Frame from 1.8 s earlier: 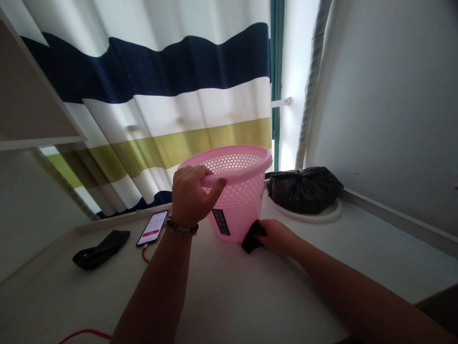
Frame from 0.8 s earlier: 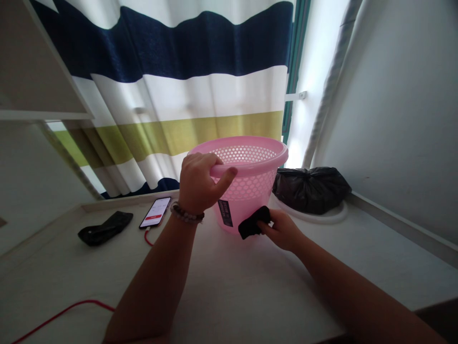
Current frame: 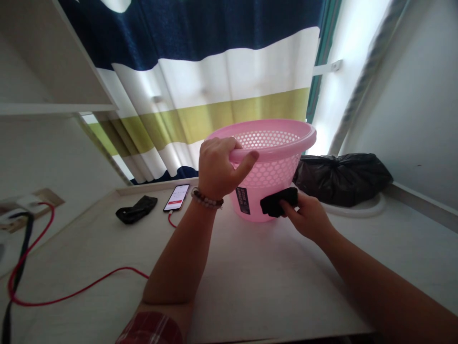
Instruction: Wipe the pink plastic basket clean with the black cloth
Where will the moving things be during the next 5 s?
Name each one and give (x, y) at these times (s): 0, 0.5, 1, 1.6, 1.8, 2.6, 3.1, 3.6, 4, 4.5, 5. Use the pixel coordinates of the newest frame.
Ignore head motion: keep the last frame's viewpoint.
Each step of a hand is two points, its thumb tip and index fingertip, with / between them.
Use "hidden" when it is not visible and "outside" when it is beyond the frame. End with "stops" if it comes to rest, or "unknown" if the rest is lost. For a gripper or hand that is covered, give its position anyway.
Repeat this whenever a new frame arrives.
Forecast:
black cloth: (278, 203) (274, 215) (280, 203) (278, 203) (283, 202) (284, 198) (277, 210) (278, 208) (281, 203) (275, 215) (284, 201)
left hand: (258, 153)/(240, 160) (259, 153)/(241, 160) (258, 153)/(241, 159) (251, 148)/(236, 161) (235, 141)/(230, 162) (241, 142)/(233, 160) (243, 144)/(234, 160) (244, 144)/(236, 159) (249, 148)/(238, 159) (252, 148)/(238, 159) (254, 150)/(240, 161)
right hand: (282, 204)/(281, 208) (278, 214)/(281, 220) (284, 203)/(283, 209) (283, 203)/(279, 209) (287, 201)/(284, 208) (291, 198)/(290, 198) (283, 209)/(280, 208) (284, 207)/(281, 204) (289, 205)/(287, 203) (283, 214)/(279, 210) (292, 202)/(293, 201)

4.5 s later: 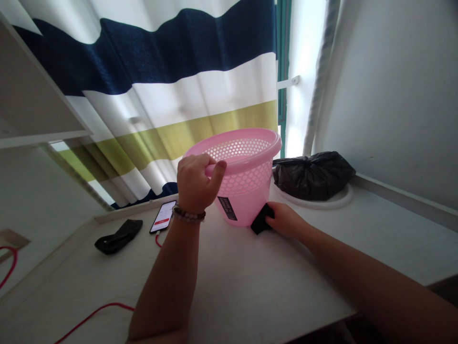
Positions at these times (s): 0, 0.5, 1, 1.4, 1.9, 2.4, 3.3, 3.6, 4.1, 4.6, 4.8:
pink plastic basket: (238, 178) (242, 178) (237, 178) (231, 187) (237, 183) (244, 179) (241, 179) (239, 179) (238, 181) stops
black cloth: (261, 219) (265, 205) (262, 219) (266, 209) (266, 201) (262, 224) (252, 230) (257, 213) (260, 222) (266, 200) (262, 216)
left hand: (224, 162)/(215, 173) (226, 164)/(216, 175) (226, 163)/(214, 176) (213, 159)/(202, 178) (236, 169)/(229, 173) (247, 174)/(226, 175) (247, 172)/(227, 170) stops
right hand: (268, 217)/(264, 213) (272, 205)/(273, 204) (267, 219)/(265, 216) (270, 211)/(270, 210) (272, 203)/(268, 197) (268, 221)/(265, 216) (257, 228)/(261, 227) (264, 209)/(267, 212) (263, 224)/(266, 221) (271, 201)/(271, 199) (267, 216)/(265, 212)

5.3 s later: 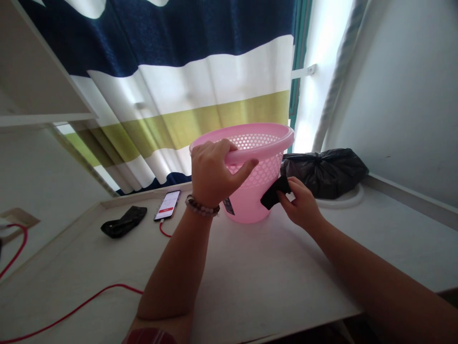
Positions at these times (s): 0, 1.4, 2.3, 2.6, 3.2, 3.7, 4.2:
pink plastic basket: (246, 173) (251, 171) (255, 169) stops
black cloth: (274, 192) (266, 214) (265, 215) (264, 201) (262, 216) (261, 215) (263, 202)
left hand: (257, 161)/(236, 159) (241, 154)/(228, 158) (259, 162)/(253, 147) (258, 162)/(251, 148) stops
right hand: (280, 194)/(279, 194) (273, 214)/(275, 215) (271, 215)/(273, 215) (272, 203)/(274, 207) (266, 217)/(269, 219) (266, 216)/(269, 217) (266, 203)/(268, 211)

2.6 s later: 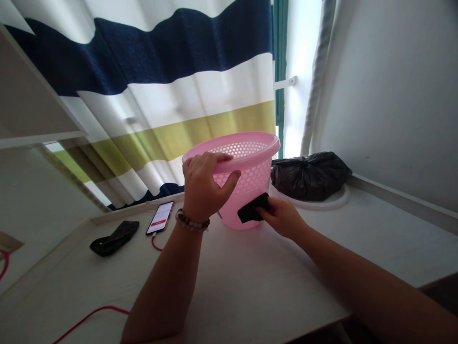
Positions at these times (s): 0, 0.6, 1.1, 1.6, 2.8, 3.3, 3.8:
black cloth: (253, 208) (252, 223) (252, 222) (251, 209) (251, 204) (254, 224) (254, 224)
right hand: (260, 210)/(262, 214) (257, 224)/(260, 226) (257, 223)/(260, 224) (254, 211)/(256, 218) (255, 203)/(257, 214) (257, 222)/(265, 232) (256, 224)/(263, 229)

